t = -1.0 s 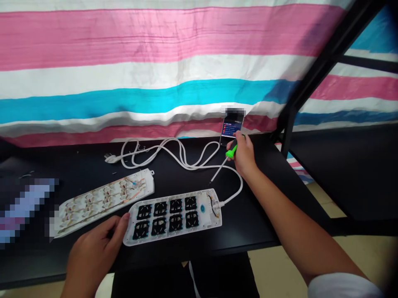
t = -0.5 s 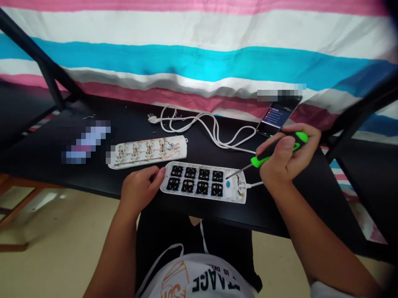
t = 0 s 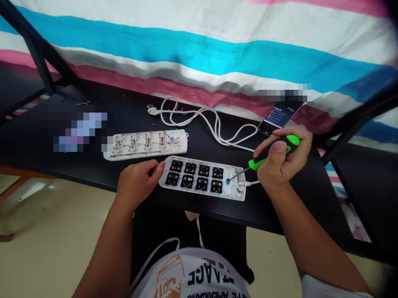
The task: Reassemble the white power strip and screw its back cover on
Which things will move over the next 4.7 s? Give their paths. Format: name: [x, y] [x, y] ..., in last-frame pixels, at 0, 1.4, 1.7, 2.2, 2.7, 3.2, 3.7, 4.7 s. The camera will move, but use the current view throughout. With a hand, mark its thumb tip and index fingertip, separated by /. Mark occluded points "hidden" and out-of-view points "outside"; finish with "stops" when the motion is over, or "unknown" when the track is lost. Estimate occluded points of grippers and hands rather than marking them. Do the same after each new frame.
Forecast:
green and black screwdriver: [261, 160] [234, 146] [237, 146] [246, 141] [223, 143] [225, 146] [222, 149] hidden
left hand: [163, 165]/[153, 179] [141, 162]/[130, 129] [134, 165]/[130, 134] [131, 169]/[126, 140] [134, 168]/[125, 140] [133, 170]/[125, 142] [133, 172]/[123, 144] [121, 176]/[104, 143]
right hand: [281, 142]/[274, 136] [246, 131]/[250, 132] [248, 131]/[253, 131] [257, 131]/[266, 128] [229, 150]/[232, 144] [231, 152]/[231, 147] [224, 150]/[222, 148] [188, 136]/[189, 130]

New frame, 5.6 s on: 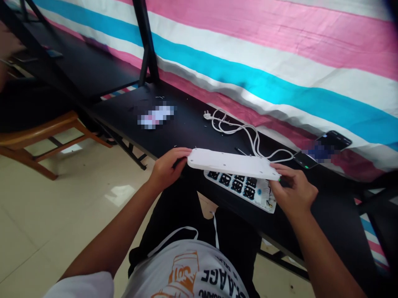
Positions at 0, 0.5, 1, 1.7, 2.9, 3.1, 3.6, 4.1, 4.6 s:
white power strip back cover: [231, 164] [246, 178] [244, 182] [241, 180] [239, 178] stops
left hand: [187, 160]/[191, 155] [205, 167]/[212, 165] [203, 168]/[212, 166] [213, 182]/[221, 153] [210, 180]/[219, 153] [211, 180]/[219, 154] [210, 179]/[220, 154] stops
right hand: [268, 175]/[276, 172] [285, 198]/[290, 199] [280, 207]/[281, 200] [264, 210]/[270, 181] [260, 212]/[268, 182] [262, 212]/[268, 181] [261, 212]/[267, 181] [262, 212]/[268, 182] [259, 211]/[268, 180]

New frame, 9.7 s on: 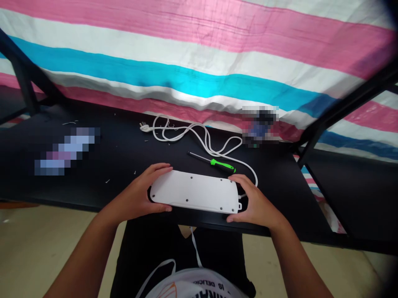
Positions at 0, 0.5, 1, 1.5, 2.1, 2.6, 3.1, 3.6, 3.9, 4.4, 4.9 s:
green and black screwdriver: [213, 162] [213, 162] [213, 162] [214, 163] [168, 153] [160, 159] [203, 146] [197, 154] [196, 156] stops
white power strip back cover: [195, 191] [195, 191] [194, 192] [200, 197] [202, 204] stops
small metal screw: [134, 173] [134, 173] [134, 173] [134, 173] [134, 173] [134, 173] [173, 168] [170, 174] stops
left hand: [170, 208]/[172, 170] [169, 206]/[172, 169] [169, 208]/[173, 172] [174, 217]/[176, 178] [177, 226]/[177, 180] [177, 226]/[177, 180] [175, 223]/[171, 176] [171, 219]/[167, 174] [125, 175]/[118, 185] [137, 177]/[113, 200] [158, 185]/[134, 199]
right hand: [227, 221]/[228, 180] [228, 216]/[227, 180] [228, 218]/[226, 178] [222, 172]/[220, 164] [176, 151]/[179, 142] [167, 158]/[169, 149] [210, 140]/[216, 130] [204, 149]/[210, 141] [202, 152]/[207, 143] stops

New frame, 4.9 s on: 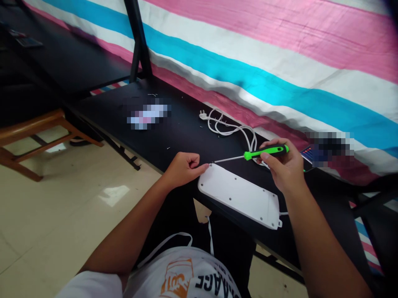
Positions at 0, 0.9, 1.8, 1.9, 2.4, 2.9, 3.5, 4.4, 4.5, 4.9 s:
green and black screwdriver: [251, 155] [252, 156] [249, 155] [249, 155] [249, 156] [250, 156] [246, 145] [281, 168] [282, 171] [275, 170]
small metal screw: hidden hidden hidden hidden hidden hidden [219, 141] [241, 173] [242, 177] [236, 176]
left hand: [208, 165]/[189, 168] [210, 167]/[210, 161] [212, 166]/[212, 165] [211, 166]/[212, 165] [211, 167]/[211, 165] [211, 166]/[212, 166] [209, 166]/[211, 166] [208, 164]/[208, 164] [209, 162]/[200, 164] [204, 158]/[183, 165]
right hand: [261, 155]/[268, 145] [263, 154]/[270, 145] [260, 151]/[265, 146] [259, 151]/[265, 146] [257, 152]/[263, 147] [260, 152]/[265, 147] [257, 146]/[261, 143] [303, 163]/[298, 160] [303, 165]/[300, 162] [295, 166]/[292, 162]

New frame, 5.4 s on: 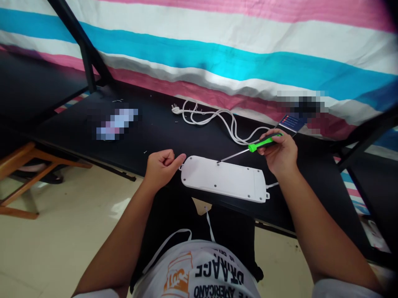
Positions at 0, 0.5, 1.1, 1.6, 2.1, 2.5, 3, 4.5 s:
green and black screwdriver: [253, 147] [256, 146] [256, 148] [255, 149] [255, 149] [256, 149] [255, 148] [202, 137]
left hand: [183, 156]/[163, 167] [217, 164]/[216, 161] [217, 166]/[217, 165] [213, 165]/[215, 165] [215, 166]/[217, 166] [215, 164]/[218, 166] [215, 166]/[219, 166] [183, 161]/[166, 176]
right hand: [272, 139]/[269, 136] [278, 138]/[274, 135] [276, 136]/[273, 135] [275, 140]/[272, 136] [275, 134]/[272, 137] [274, 138]/[273, 135] [273, 137]/[272, 136] [216, 133]/[216, 126]

